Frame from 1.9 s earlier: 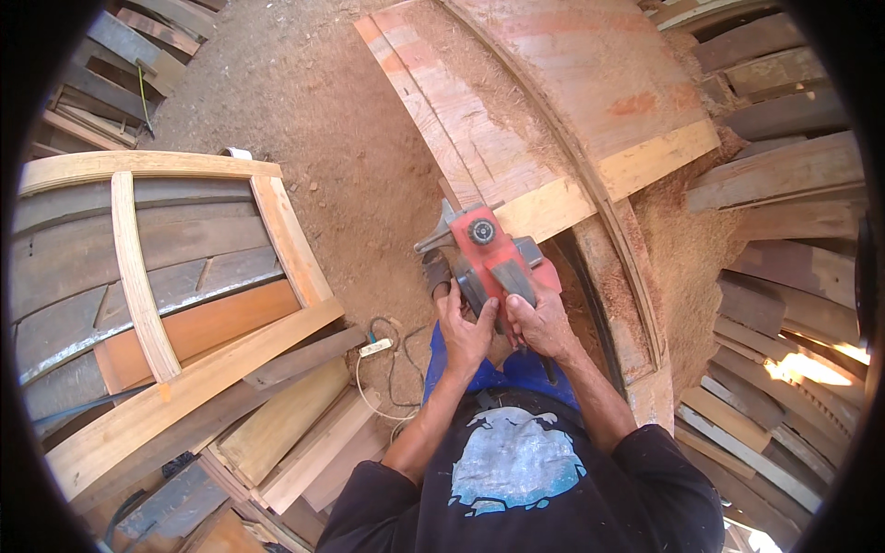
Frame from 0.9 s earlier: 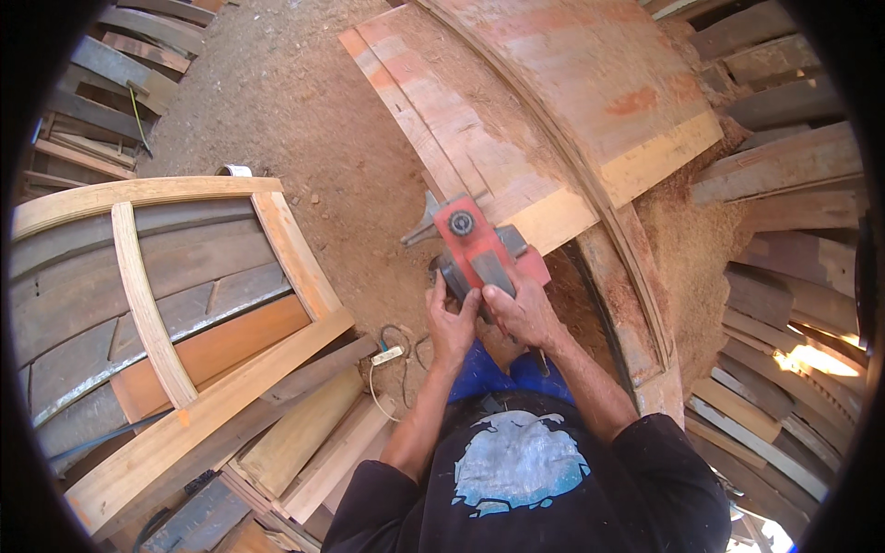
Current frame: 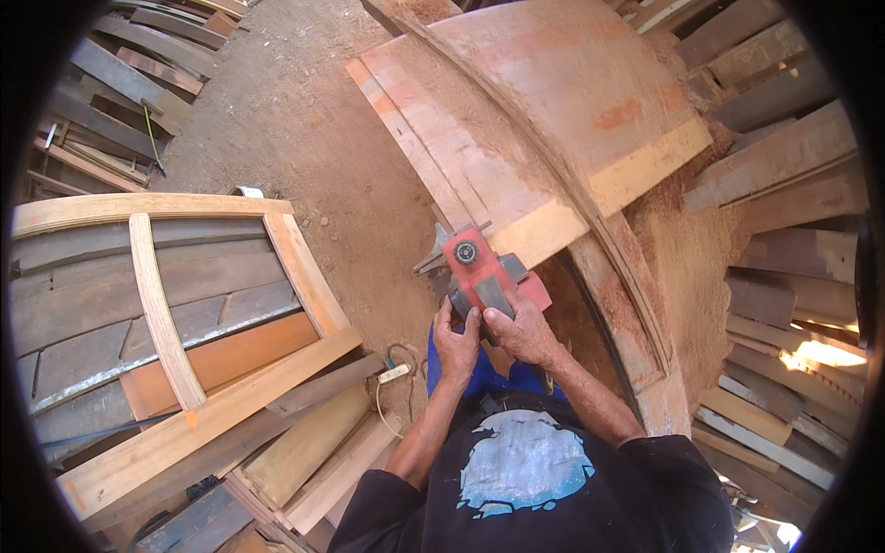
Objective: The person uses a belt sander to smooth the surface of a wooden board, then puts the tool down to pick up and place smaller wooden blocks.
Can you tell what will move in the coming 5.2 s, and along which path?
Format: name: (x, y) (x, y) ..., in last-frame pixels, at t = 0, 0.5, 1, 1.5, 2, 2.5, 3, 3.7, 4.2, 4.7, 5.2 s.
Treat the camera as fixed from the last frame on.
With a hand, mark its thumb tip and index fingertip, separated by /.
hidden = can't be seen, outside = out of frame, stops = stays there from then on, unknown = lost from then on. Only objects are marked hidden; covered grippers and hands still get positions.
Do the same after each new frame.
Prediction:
red electric planer (sander): (484, 281) (424, 175) (379, 110) (346, 64) (376, 111) (338, 68) (375, 209) (522, 330) (568, 362) hidden hidden
left hand: (476, 309)/(454, 294) (406, 206)/(402, 198) (361, 130)/(364, 131) (333, 83)/(338, 86) (365, 130)/(359, 129) (324, 84)/(324, 88) (349, 102)/(335, 110) (418, 164)/(420, 171) (433, 209)/(437, 212) (415, 210)/(417, 205) (427, 213)/(428, 205)
right hand: (488, 310)/(487, 299) (416, 186)/(426, 193) (367, 111)/(384, 129) (331, 57)/(344, 75) (357, 109)/(380, 126) (320, 63)/(337, 78) (341, 215)/(360, 215) (497, 320)/(514, 314) (562, 353)/(571, 354) (548, 369)/(554, 370) (533, 386)/(536, 388)

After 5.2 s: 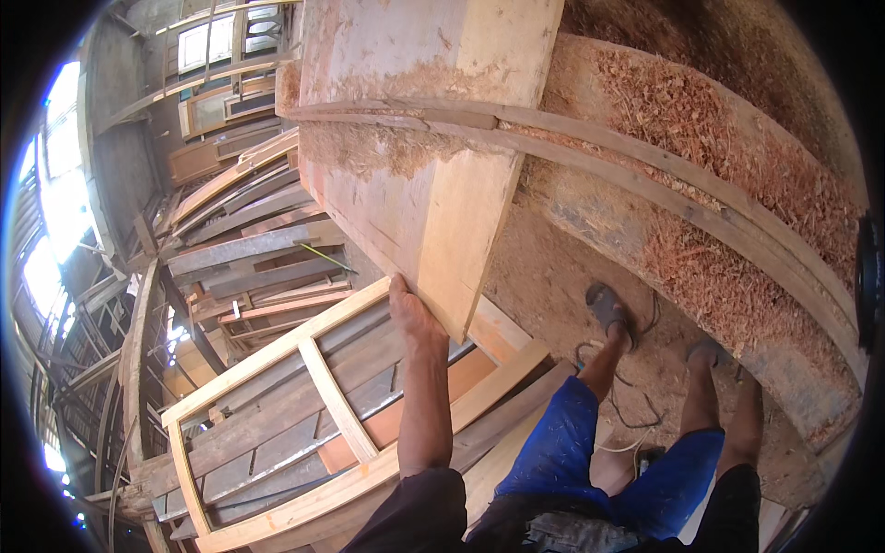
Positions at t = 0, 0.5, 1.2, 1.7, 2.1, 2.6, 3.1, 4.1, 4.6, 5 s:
small grooved wooden block: hidden hidden hidden (432, 523) (432, 523) (432, 523) (439, 516) (364, 526) (325, 471) (300, 382)
left hand: (394, 270)/(410, 249) (412, 262)/(429, 246) (559, 336)/(572, 344) (547, 434)/(553, 437) (511, 458)/(517, 463) (457, 510)/(452, 524) (467, 518)/(458, 519) (395, 518)/(387, 494) (350, 459)/(350, 420) (327, 372)/(326, 339)
right hand: (744, 354)/(752, 352) (743, 370)/(749, 367) (685, 293)/(722, 221) (721, 282)/(705, 169) (746, 179)/(707, 98) (632, 264)/(641, 248) (590, 292)/(590, 298) (646, 366)/(661, 353) (558, 257)/(569, 224) (430, 89)/(428, 42)

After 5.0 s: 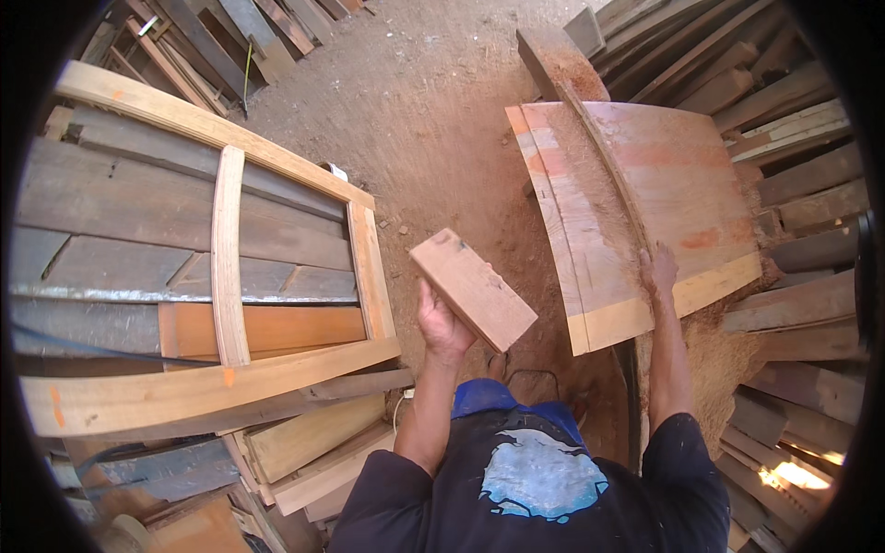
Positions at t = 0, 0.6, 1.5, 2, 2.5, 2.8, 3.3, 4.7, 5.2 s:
small grooved wooden block: (473, 290) (509, 259) (515, 188) (500, 151) (493, 150) (516, 202) (550, 323) (547, 294) (504, 144)
left hand: (417, 277)/(455, 252) (506, 257)/(497, 258) (510, 182)/(496, 197) (491, 140)/(486, 147) (490, 144)/(480, 152) (512, 198)/(502, 199) (543, 327)/(528, 317) (558, 307)/(540, 300) (509, 150)/(497, 159)
right hand: (640, 253)/(656, 243) (630, 247)/(653, 242) (629, 257)/(654, 248) (628, 256)/(653, 247) (627, 257)/(651, 250) (627, 250)/(651, 244) (625, 236)/(648, 236) (636, 245)/(659, 239) (634, 256)/(657, 246)

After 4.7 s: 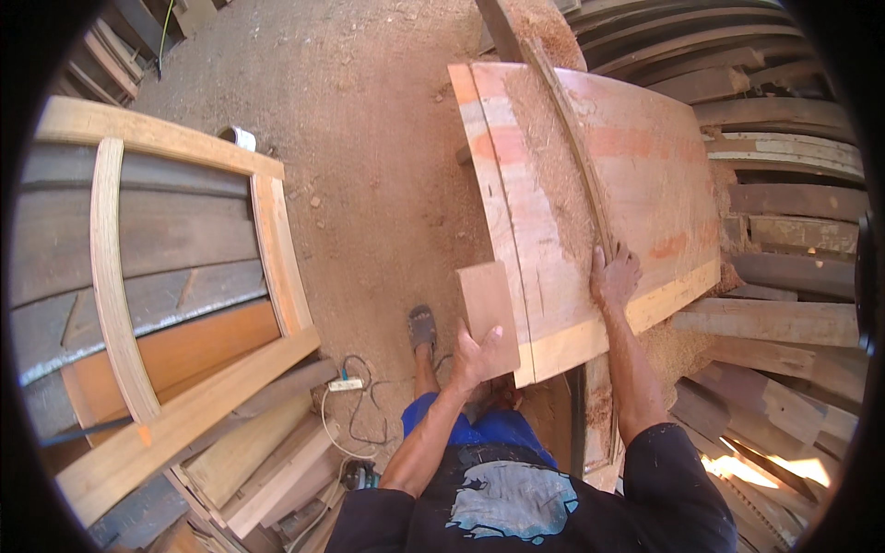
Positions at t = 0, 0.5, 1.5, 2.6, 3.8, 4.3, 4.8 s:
small grooved wooden block: (488, 319) (438, 123) (446, 129) (501, 380) (274, 506) (180, 477) (185, 481)
left hand: (500, 327)/(477, 311) (448, 121)/(431, 130) (446, 116)/(440, 121) (507, 403)/(489, 382) (273, 507)/(271, 497) (174, 490)/(176, 479) (293, 438)/(297, 440)
right hand: (597, 251)/(624, 244) (593, 262)/(621, 251) (593, 251)/(624, 245) (598, 258)/(625, 246) (504, 402)/(508, 410) (455, 403)/(463, 394) (493, 430)/(499, 433)

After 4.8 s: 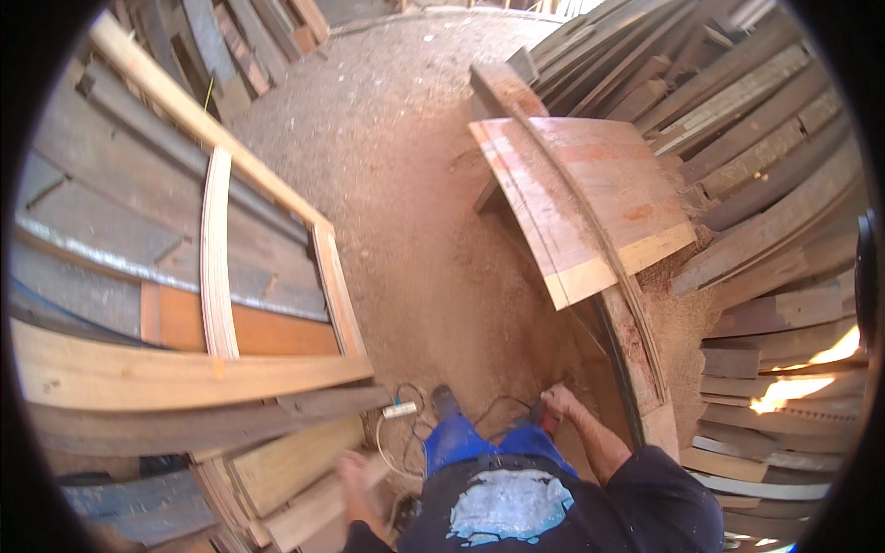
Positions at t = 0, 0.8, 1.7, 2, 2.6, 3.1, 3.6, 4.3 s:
red electric planer (sander): (548, 419) (548, 419) (522, 421) (517, 423) (551, 421) (563, 418) (551, 374) (531, 334)
left hand: (352, 451)/(356, 454) (531, 298)/(533, 266) (547, 220)/(553, 200) (545, 214)/(547, 204) (542, 241)/(556, 215) (541, 264)/(555, 230) (565, 271)/(569, 242) (484, 359)/(469, 361)
right hand: (545, 400)/(551, 406) (568, 467)/(564, 472) (489, 432)/(492, 432) (492, 427)/(495, 427) (538, 426)/(548, 430) (553, 414)/(555, 415) (537, 387)/(539, 380) (531, 347)/(527, 333)

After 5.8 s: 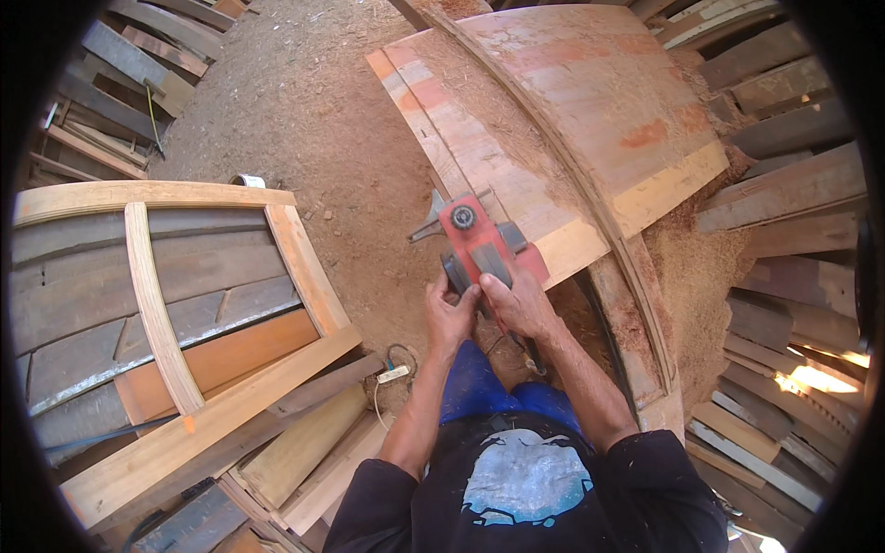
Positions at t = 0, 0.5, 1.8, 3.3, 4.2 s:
red electric planer (sander): (485, 252) (486, 252) (412, 137) (469, 317) (465, 216)
left hand: (480, 285)/(463, 264) (479, 293)/(460, 271) (403, 169)/(396, 157) (454, 349)/(430, 331) (458, 251)/(440, 231)
right hand: (484, 277)/(490, 273) (486, 280)/(490, 284) (396, 137)/(412, 160) (474, 353)/(473, 339) (463, 236)/(470, 237)

